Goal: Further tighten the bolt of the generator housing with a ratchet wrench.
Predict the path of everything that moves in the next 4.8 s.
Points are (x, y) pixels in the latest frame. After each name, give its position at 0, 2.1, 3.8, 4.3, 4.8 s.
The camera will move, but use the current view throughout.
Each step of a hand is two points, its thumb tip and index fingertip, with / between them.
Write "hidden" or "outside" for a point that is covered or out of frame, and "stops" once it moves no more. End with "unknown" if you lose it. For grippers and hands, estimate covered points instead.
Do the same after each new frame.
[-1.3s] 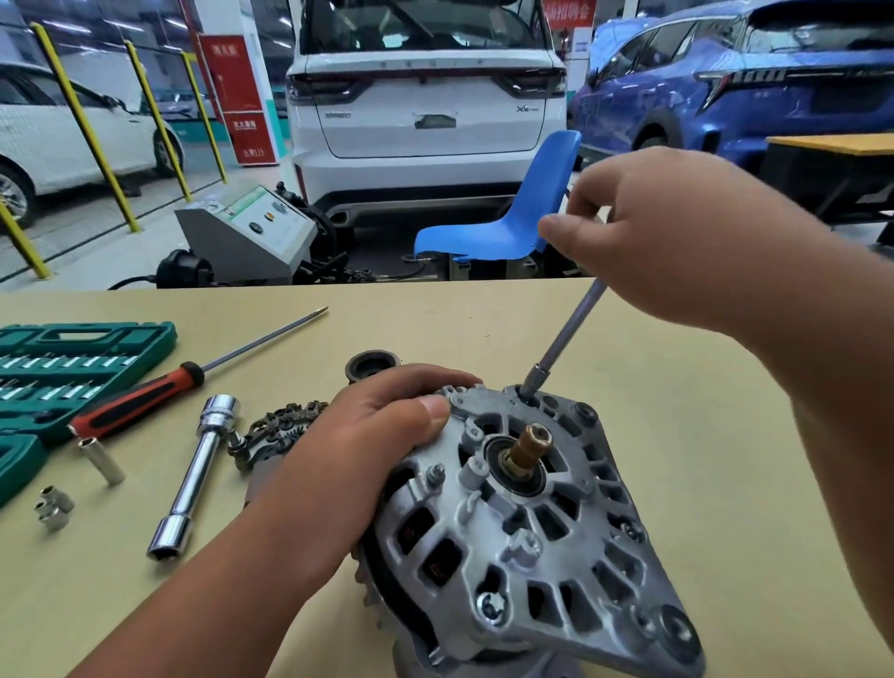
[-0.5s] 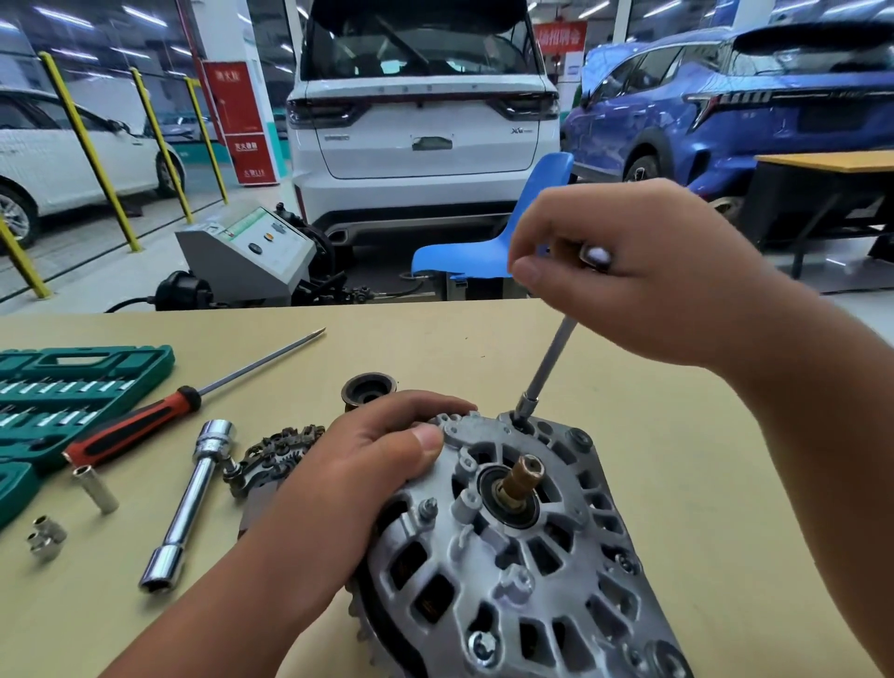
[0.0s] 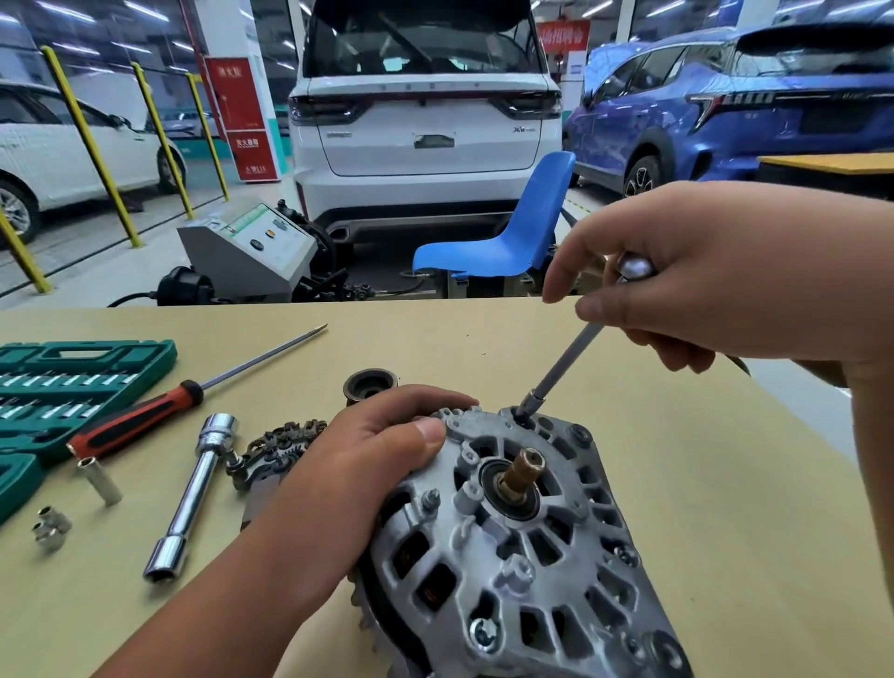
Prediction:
ratchet wrench with green-grey handle and socket extension: (633, 270) (651, 272) hidden (562, 225) (573, 246)
right hand: (576, 295)/(534, 293) (633, 260)/(531, 227) unknown

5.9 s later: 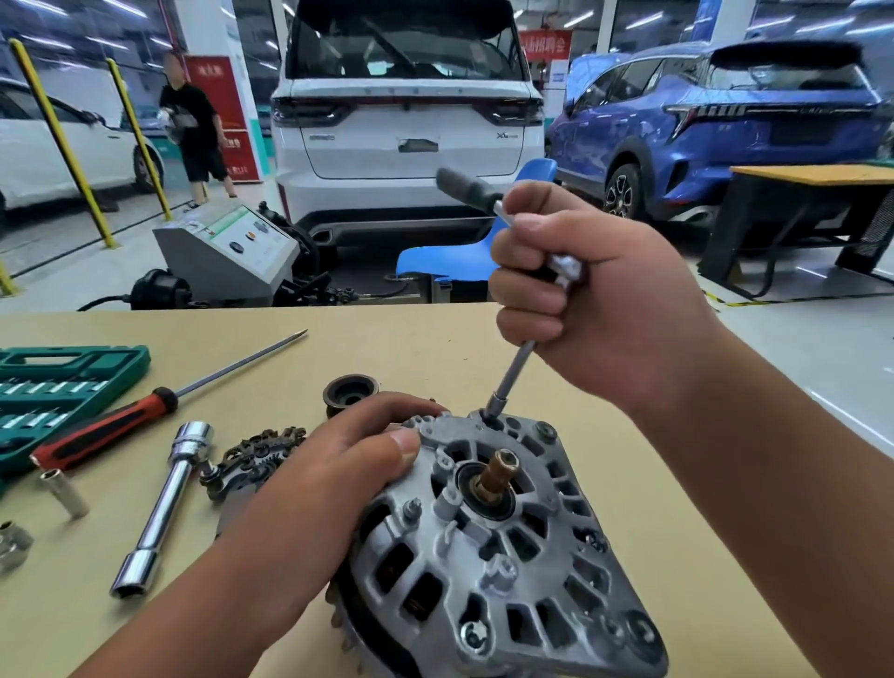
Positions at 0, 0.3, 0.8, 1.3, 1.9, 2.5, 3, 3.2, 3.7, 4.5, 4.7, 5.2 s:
ratchet wrench with green-grey handle and socket extension: (552, 257) (556, 239) (576, 266) (539, 233) (574, 270) (524, 233) (522, 229) (557, 251) (511, 231) (569, 269) (514, 237) (516, 232)
right hand: (514, 243)/(518, 213) (549, 261)/(519, 219) (550, 242)/(562, 218) (535, 253)/(512, 226) (547, 244)/(560, 222) (518, 250)/(524, 220) (540, 256)/(518, 217) (535, 247)/(535, 220) (518, 258)/(503, 221) (539, 234)/(535, 207) (526, 257)/(510, 226) (540, 260)/(508, 216)

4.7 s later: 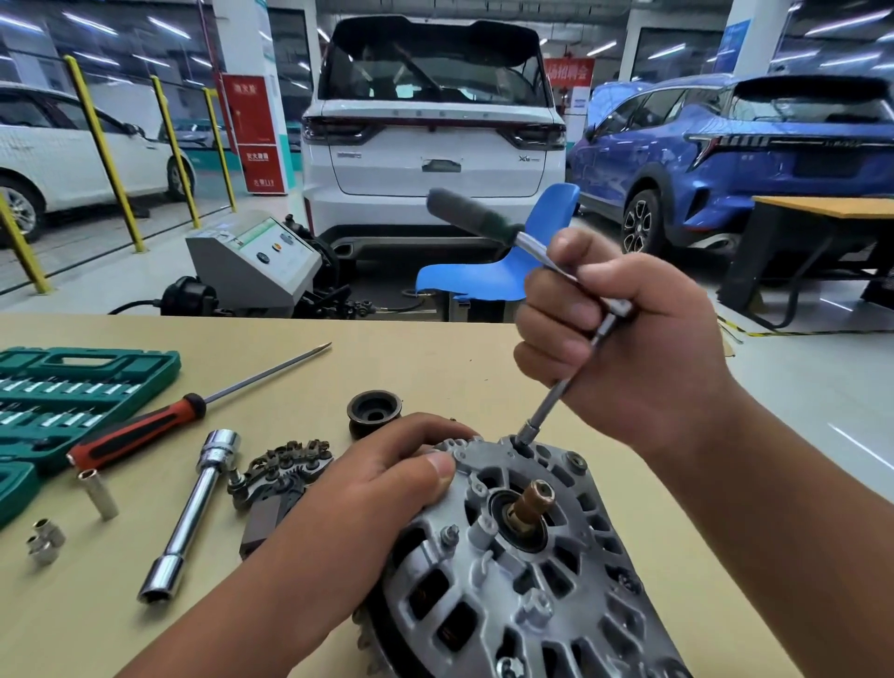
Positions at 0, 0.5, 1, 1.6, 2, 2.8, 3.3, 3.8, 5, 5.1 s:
ratchet wrench with green-grey handle and socket extension: (555, 268) (559, 265) (604, 299) (560, 269) (565, 268) (579, 281) (579, 285) (633, 300) (674, 374) (670, 404)
left hand: (438, 481)/(472, 443) (442, 479)/(471, 444) (444, 471)/(482, 441) (444, 485)/(488, 450) (446, 468)/(479, 436) (440, 485)/(477, 447) (446, 473)/(485, 427) (451, 489)/(482, 438) (417, 439)/(447, 421) (425, 438)/(454, 428)
right hand: (566, 289)/(552, 258) (581, 293)/(554, 251) (599, 254)/(599, 246) (585, 297)/(527, 249) (559, 270)/(520, 245) (594, 247)/(546, 242) (590, 256)/(524, 261) (557, 285)/(570, 262) (626, 440)/(554, 393) (646, 440)/(553, 408)

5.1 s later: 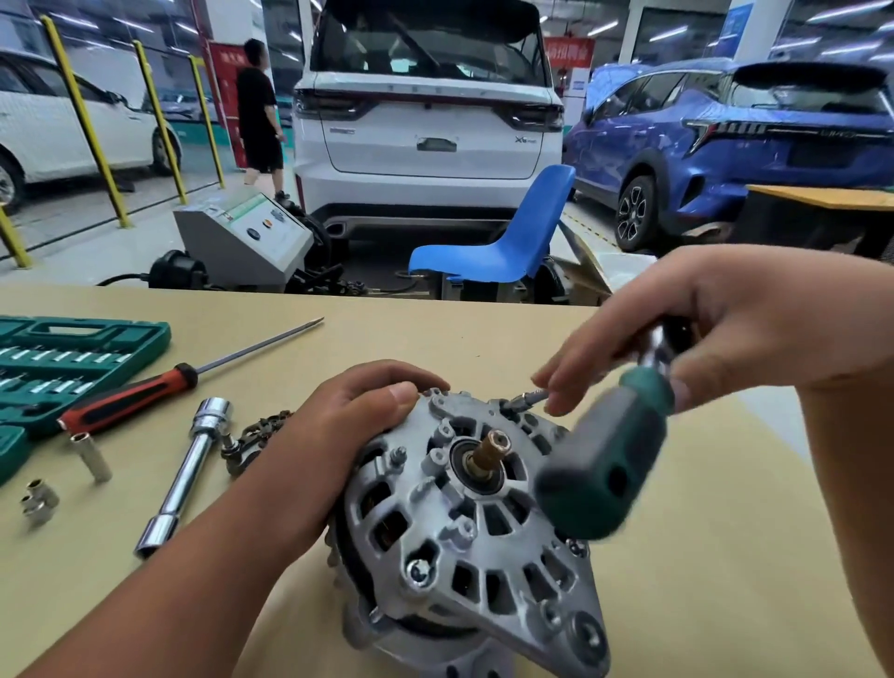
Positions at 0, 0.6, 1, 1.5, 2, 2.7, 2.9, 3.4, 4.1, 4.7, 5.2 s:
ratchet wrench with green-grey handle and socket extension: (654, 361) (582, 233) (599, 249) (606, 255) (573, 280) (565, 236) (580, 266) (613, 276) (616, 279) (591, 240) (584, 244)
left hand: (418, 402)/(446, 394) (412, 398)/(440, 400) (420, 414)/(446, 402) (411, 418)/(441, 395) stops
right hand: (630, 393)/(542, 369) (562, 242)/(566, 324) (577, 309)/(551, 294) (582, 243)/(566, 244) (571, 320)/(523, 317) (563, 253)/(527, 240) (580, 305)/(538, 306) (585, 229)/(595, 239) (588, 237)/(599, 241) (577, 241)/(555, 237) (568, 242)/(549, 232)

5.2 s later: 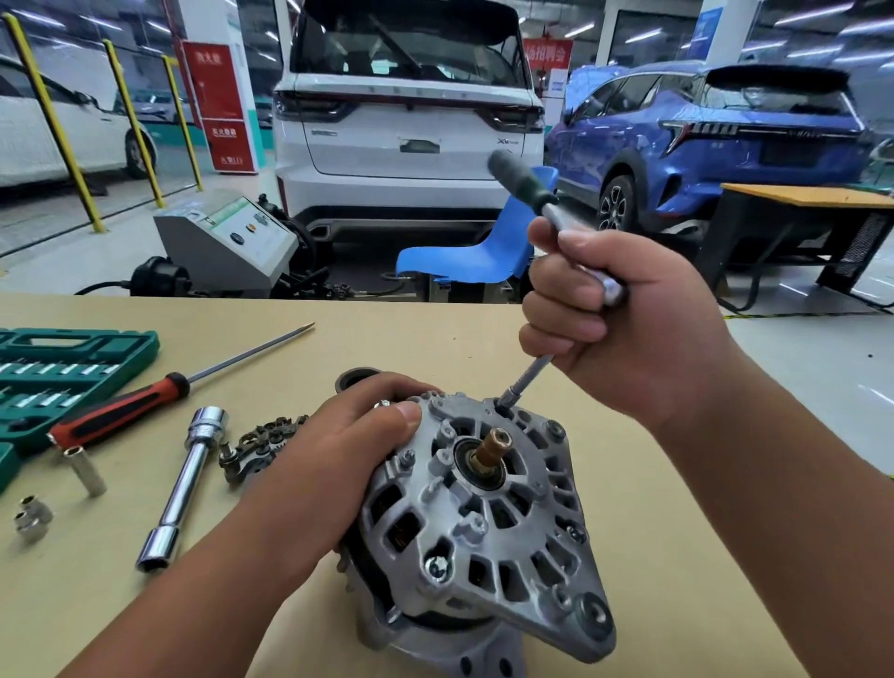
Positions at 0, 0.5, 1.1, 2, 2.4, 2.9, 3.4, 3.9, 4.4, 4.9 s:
ratchet wrench with green-grey handle and socket extension: (576, 249) (572, 237) (595, 259) (587, 267) (611, 282) (541, 299) (608, 283) (587, 255) (571, 254) (594, 264)
right hand: (560, 247)/(541, 237) (557, 240)/(548, 236) (572, 281)/(527, 273) (573, 286)/(527, 285) (587, 240)/(601, 258) (554, 335)/(506, 341) (583, 240)/(601, 263) (571, 266)/(556, 268) (550, 256)/(548, 257) (559, 236)/(565, 245)

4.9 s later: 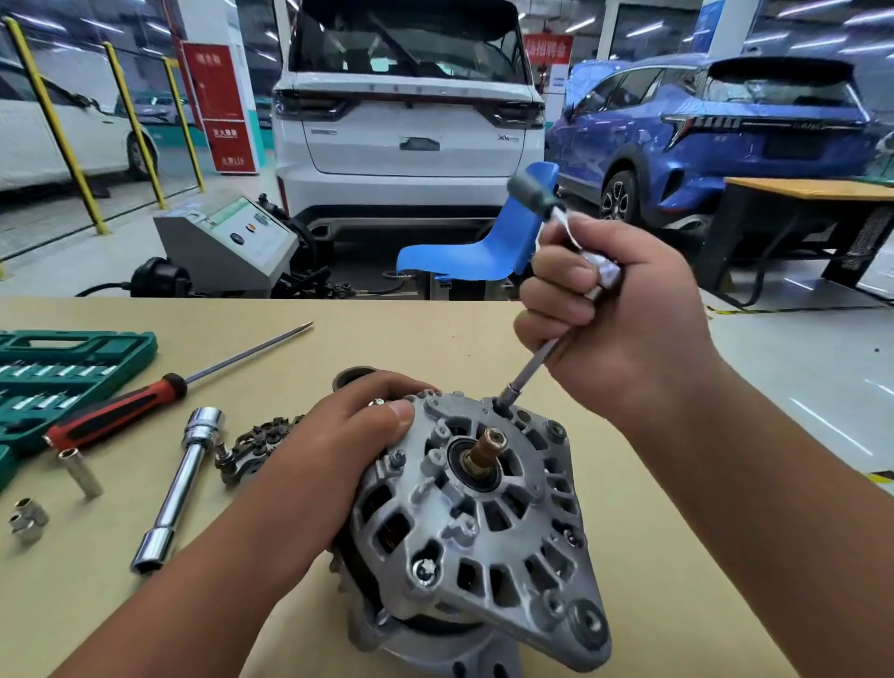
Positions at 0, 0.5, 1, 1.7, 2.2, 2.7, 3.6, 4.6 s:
ratchet wrench with green-grey handle and socket extension: (590, 259) (569, 251) (601, 280) (606, 278) (567, 247) (607, 276) (597, 278) (571, 249)
right hand: (555, 231)/(560, 239) (555, 272)/(532, 271) (577, 234)/(592, 257) (589, 235)/(595, 261) (561, 266)/(524, 256) (581, 233)/(592, 251) (570, 232)/(580, 249) (558, 257)/(529, 257)

